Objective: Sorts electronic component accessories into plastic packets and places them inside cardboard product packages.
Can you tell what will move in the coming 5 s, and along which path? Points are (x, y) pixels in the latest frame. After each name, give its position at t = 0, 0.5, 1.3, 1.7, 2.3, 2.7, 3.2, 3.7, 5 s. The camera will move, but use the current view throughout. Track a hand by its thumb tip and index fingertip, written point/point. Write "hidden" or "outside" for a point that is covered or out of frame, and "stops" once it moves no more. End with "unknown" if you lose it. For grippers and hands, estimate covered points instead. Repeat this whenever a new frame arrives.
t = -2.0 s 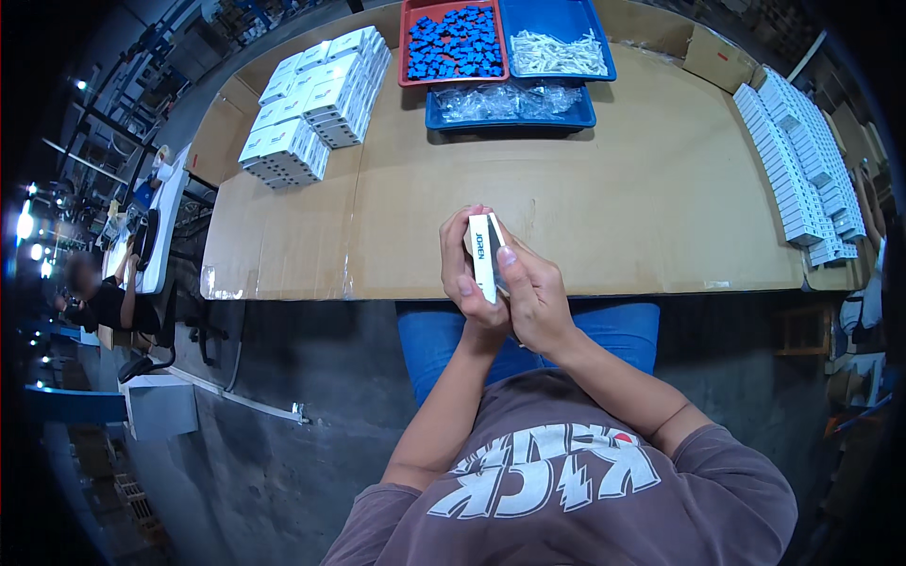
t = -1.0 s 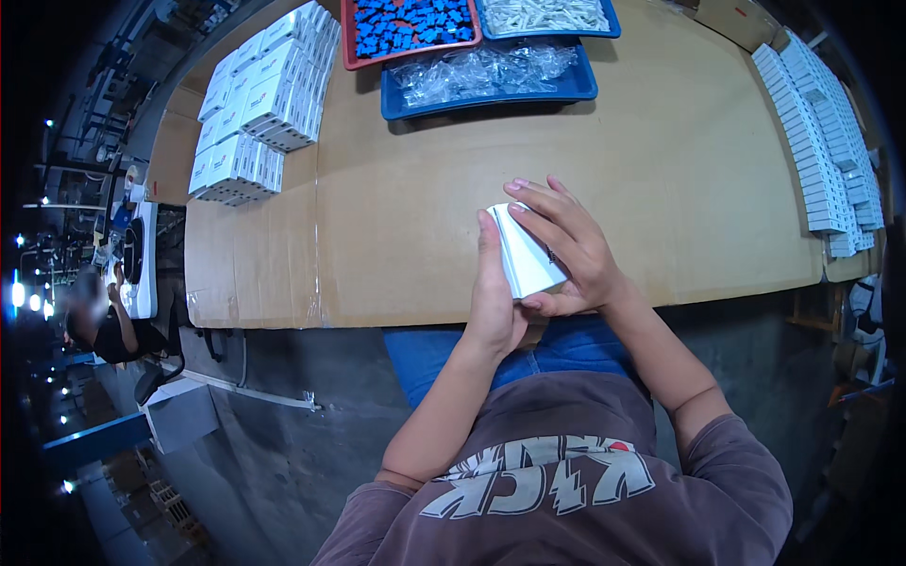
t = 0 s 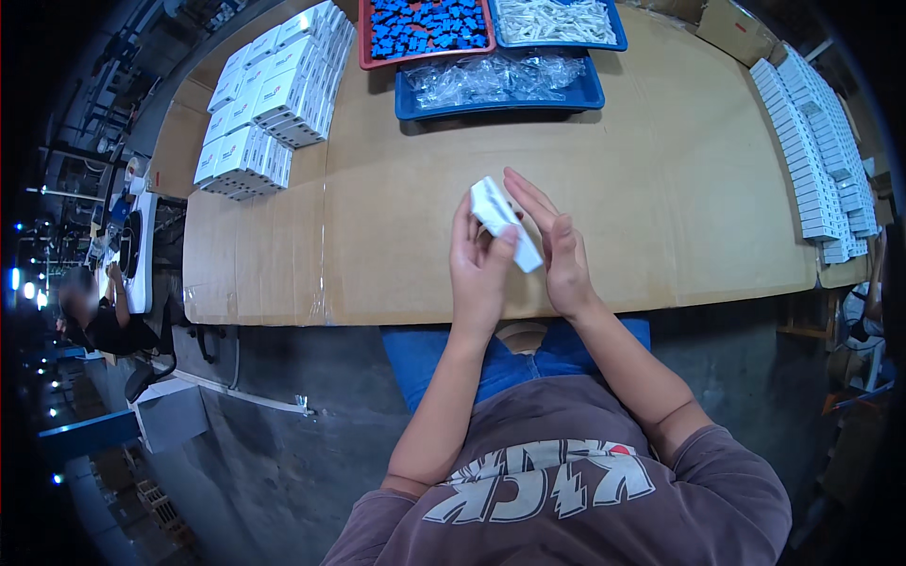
white plastic box base: (500, 224) (481, 229) (486, 225) (481, 239) (499, 225) (481, 231) (478, 243) (479, 250) (493, 267)
white square box lid: (512, 221) (494, 222) (497, 221) (492, 233) (512, 223) (493, 230) (492, 245) (499, 251) (506, 262)
left hand: (505, 223)/(474, 188) (476, 224)/(484, 203) (479, 218)/(507, 225) (471, 234)/(502, 235) (530, 267)/(462, 190) (454, 240)/(466, 189) (462, 270)/(463, 200) (458, 274)/(457, 195) (496, 295)/(483, 218)
right hand: (555, 220)/(512, 183) (513, 260)/(502, 215) (514, 251)/(508, 217) (510, 260)/(504, 228) (521, 222)/(501, 215) (497, 271)/(505, 214) (498, 284)/(498, 230) (531, 227)/(500, 234) (508, 269)/(489, 242)

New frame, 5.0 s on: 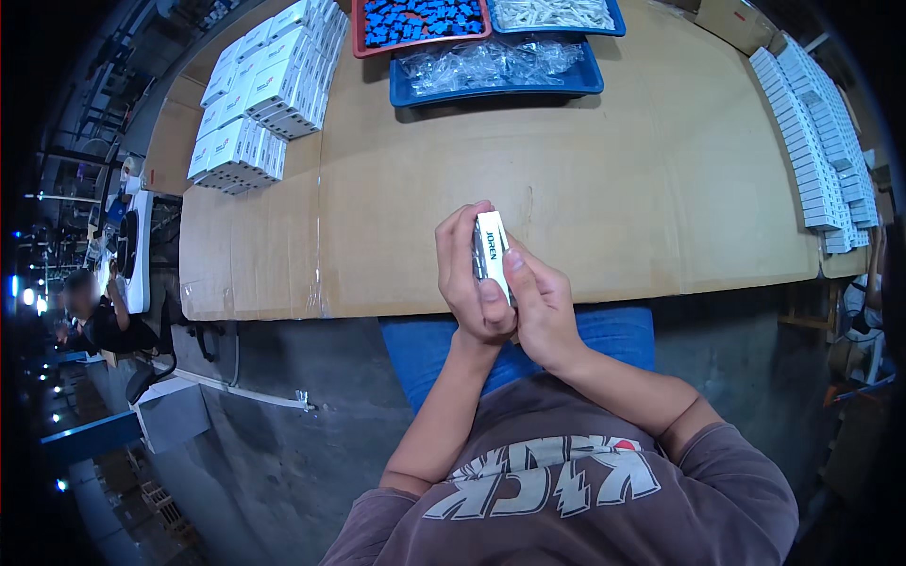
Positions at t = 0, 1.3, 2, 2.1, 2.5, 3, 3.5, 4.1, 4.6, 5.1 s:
white plastic box base: (490, 255) (468, 235) (509, 244) (522, 230) (485, 237) (488, 237) (498, 247) (476, 251) (517, 248) (502, 232)
white square box lid: (504, 249) (485, 238) (527, 243) (537, 226) (501, 229) (500, 231) (511, 240) (489, 242) (531, 246) (515, 235)
left hand: (493, 282)/(479, 205) (469, 247)/(450, 195) (485, 234)/(527, 227) (525, 252)/(531, 223) (487, 223)/(498, 207) (478, 228)/(500, 218) (491, 234)/(520, 248) (463, 240)/(497, 232) (543, 288)/(492, 194) (472, 240)/(490, 185)
right hand: (506, 257)/(486, 230) (511, 269)/(497, 214) (529, 296)/(515, 204) (569, 271)/(522, 193) (527, 273)/(511, 225) (522, 270)/(513, 234) (528, 276)/(525, 241) (521, 279)/(515, 242) (540, 254)/(516, 231) (510, 286)/(523, 222)

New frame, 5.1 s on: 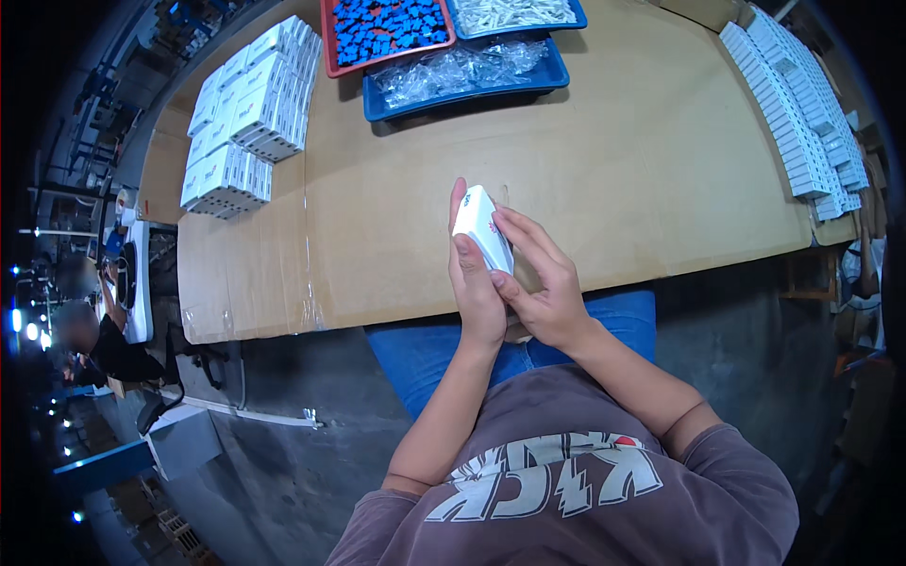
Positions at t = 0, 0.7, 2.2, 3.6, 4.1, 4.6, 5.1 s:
white plastic box base: (477, 229) (469, 244) (486, 253) (500, 273) (506, 266) (483, 259) (479, 271)
white square box lid: (490, 231) (488, 237) (498, 249) (515, 270) (519, 259) (494, 253) (492, 265)
left hand: (446, 238)/(464, 186) (443, 256)/(459, 199) (521, 283)/(464, 202) (467, 235)/(523, 227) (475, 233)/(516, 228) (507, 274)/(460, 215) (478, 290)/(463, 229)
right hand: (489, 279)/(497, 218) (494, 272)/(494, 222) (491, 251)/(483, 222) (502, 311)/(490, 232) (519, 239)/(504, 213) (488, 262)/(479, 233) (490, 268)/(475, 238)

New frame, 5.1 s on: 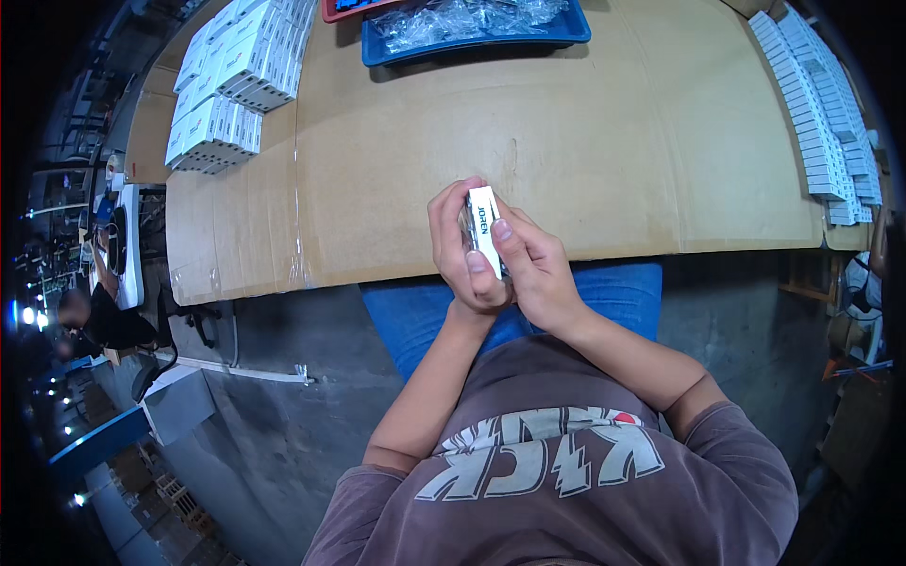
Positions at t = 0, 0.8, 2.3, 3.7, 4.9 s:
white plastic box base: (483, 231) (452, 202) (504, 203) (467, 197) (466, 207)
white square box lid: (497, 225) (468, 201) (519, 198) (476, 186) (479, 209)
left hand: (481, 253)/(467, 182) (431, 226)/(451, 167) (480, 193)/(515, 185) (463, 195)/(485, 185) (438, 210)/(450, 166)
right hand: (495, 228)/(480, 193) (501, 242)/(500, 174) (545, 209)/(509, 165) (500, 218)/(495, 185) (489, 240)/(483, 187)

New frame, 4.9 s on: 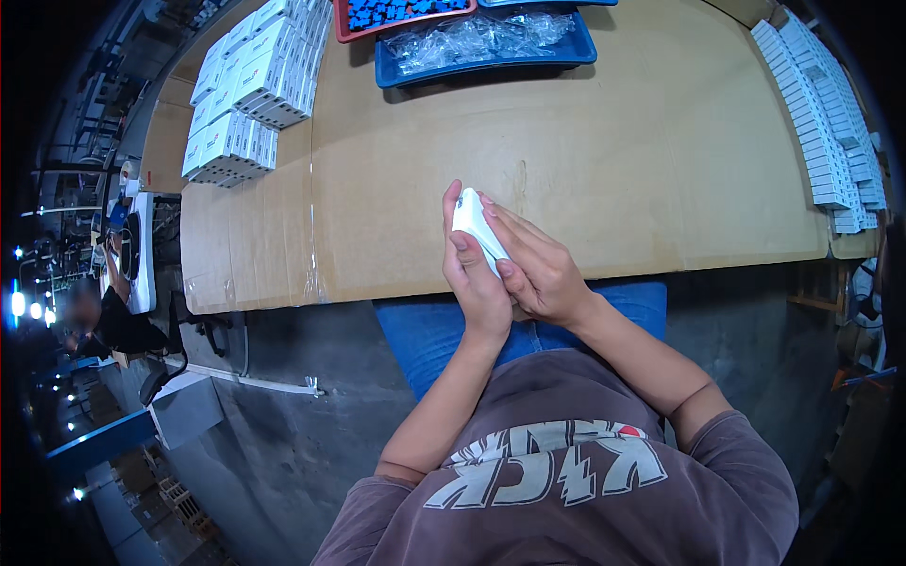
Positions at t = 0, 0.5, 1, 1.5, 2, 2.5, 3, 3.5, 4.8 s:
white plastic box base: (474, 231) (466, 242) (481, 249) (493, 243) (488, 256) (467, 256) (504, 325) (456, 223) (465, 158)
white square box lid: (487, 232) (480, 237) (499, 251) (506, 240) (507, 252) (482, 255) (519, 327) (565, 195) (543, 150)
left hand: (447, 234)/(460, 189) (426, 245)/(447, 187) (455, 267)/(475, 194) (509, 268)/(473, 190) (475, 271)/(478, 207) (435, 266)/(458, 195) (466, 276)/(525, 269) (442, 213)/(441, 182) (483, 195)/(468, 167)
right hand: (496, 262)/(490, 211) (509, 253)/(491, 209) (520, 214)/(486, 228) (495, 238)/(489, 213) (504, 246)/(484, 220) (498, 305)/(506, 214) (507, 367)/(481, 297) (551, 209)/(569, 181) (565, 44)/(556, 34)

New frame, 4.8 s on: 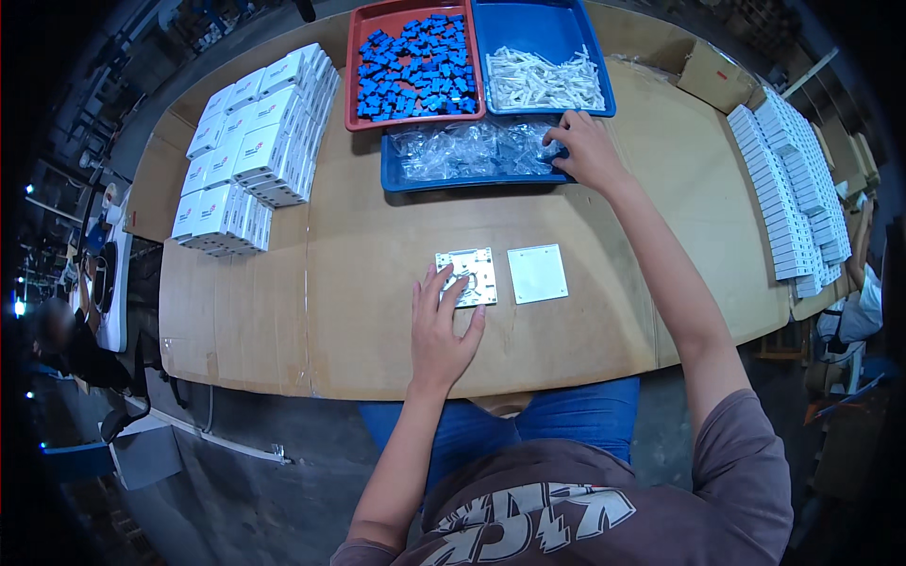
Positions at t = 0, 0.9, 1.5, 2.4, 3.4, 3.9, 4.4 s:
small clear plastic packet: (549, 149) (562, 119) (498, 296) (498, 318) (515, 309) (501, 312) (508, 307)
left hand: (478, 309)/(465, 282) (465, 302)/(454, 281) (475, 287)/(489, 288) (470, 308)/(490, 308) (502, 322)/(506, 316) (501, 316)/(497, 311) (504, 316)/(497, 313)
right hand: (561, 155)/(554, 144) (571, 115)/(566, 113) (522, 283)/(517, 277) (516, 300)/(502, 296) (541, 293)/(524, 292) (509, 322)/(506, 301) (519, 302)/(511, 290)

